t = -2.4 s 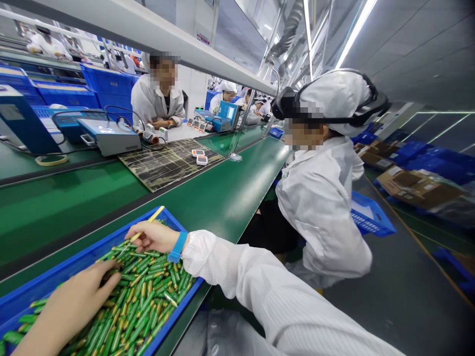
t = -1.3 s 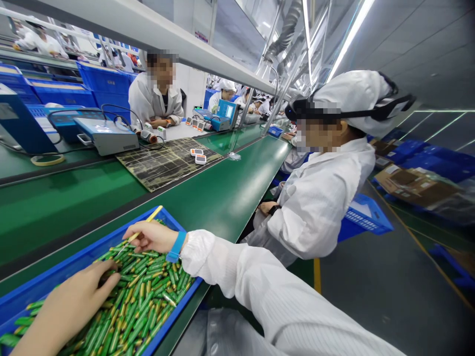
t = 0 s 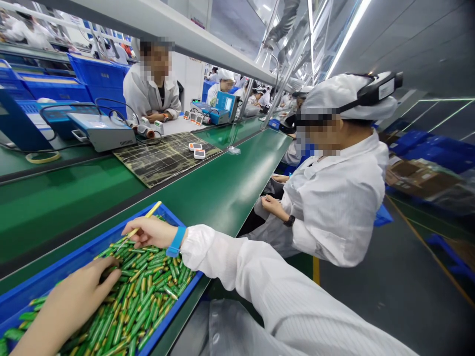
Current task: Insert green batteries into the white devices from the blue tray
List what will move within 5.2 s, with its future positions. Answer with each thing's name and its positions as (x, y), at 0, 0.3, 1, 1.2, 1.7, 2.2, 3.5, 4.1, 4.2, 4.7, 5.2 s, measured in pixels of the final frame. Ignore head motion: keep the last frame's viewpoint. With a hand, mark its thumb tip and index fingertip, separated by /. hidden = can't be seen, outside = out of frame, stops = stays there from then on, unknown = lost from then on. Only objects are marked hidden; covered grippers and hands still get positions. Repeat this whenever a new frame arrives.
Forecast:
yellow-handled pry tool: (144, 219) (144, 219) (144, 219) (145, 219) (143, 220) (143, 221) (142, 237) stops
left hand: (117, 267)/(117, 265) (117, 267)/(117, 265) (117, 267)/(118, 264) (117, 268)/(117, 265) (117, 267)/(120, 265) (118, 267)/(121, 267) (132, 271)/(124, 275) (132, 272)/(123, 279) (132, 272)/(122, 280) (130, 273)/(121, 280) (126, 274)/(120, 277)
right hand: (121, 234)/(133, 231) (121, 234)/(135, 231) (121, 234)/(134, 232) (121, 234)/(135, 231) (121, 233)/(130, 234) (123, 235)/(133, 234) (116, 260)/(139, 246) (116, 254)/(140, 246) (117, 255)/(140, 246) (115, 253)/(142, 244) (115, 249)/(140, 243)

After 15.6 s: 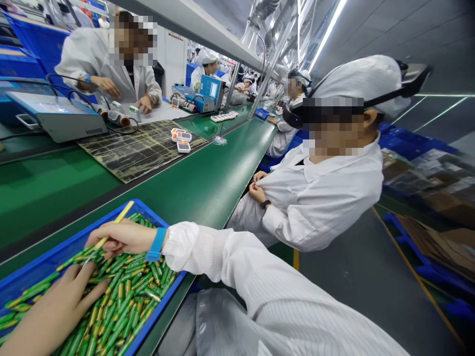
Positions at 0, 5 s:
right hand: (85, 242)/(97, 233) (82, 250)/(109, 242)

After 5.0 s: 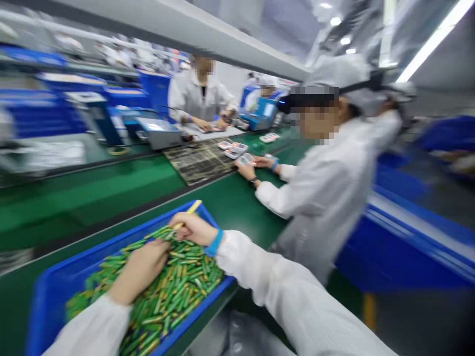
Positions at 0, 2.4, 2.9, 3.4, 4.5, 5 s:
yellow-handled pry tool: hidden hidden (190, 224) (190, 223) (204, 207) (190, 212)
white device with orange trim: hidden hidden hidden hidden (213, 207) (142, 230)
left hand: (164, 252)/(170, 253) (157, 246)/(157, 233) (158, 249)/(158, 234) (157, 248)/(158, 233) (155, 248)/(157, 234) (158, 239)/(132, 221)

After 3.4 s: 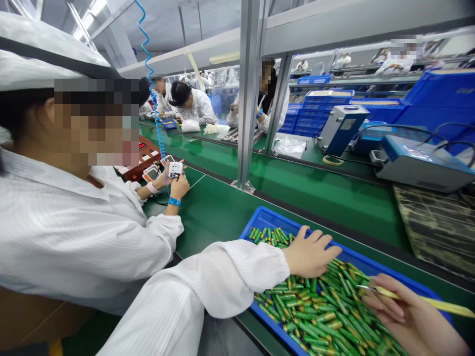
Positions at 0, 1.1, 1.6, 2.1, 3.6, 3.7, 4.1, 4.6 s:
yellow-handled pry tool: (422, 301) (457, 308) (427, 286) (394, 261) (401, 259) (400, 259) (409, 267) (383, 271)
white device with orange trim: hidden outside (344, 238) (349, 247) (336, 242) (335, 242) (335, 248) (332, 251)
left hand: (326, 260)/(337, 250) (323, 257)/(334, 249) (361, 263)/(335, 222) (362, 284)/(336, 231) (335, 263)/(326, 228) (334, 262)/(326, 228) (331, 265)/(330, 236) (329, 268)/(331, 242)
right hand: (371, 273)/(401, 306) (440, 307)/(458, 307) unknown

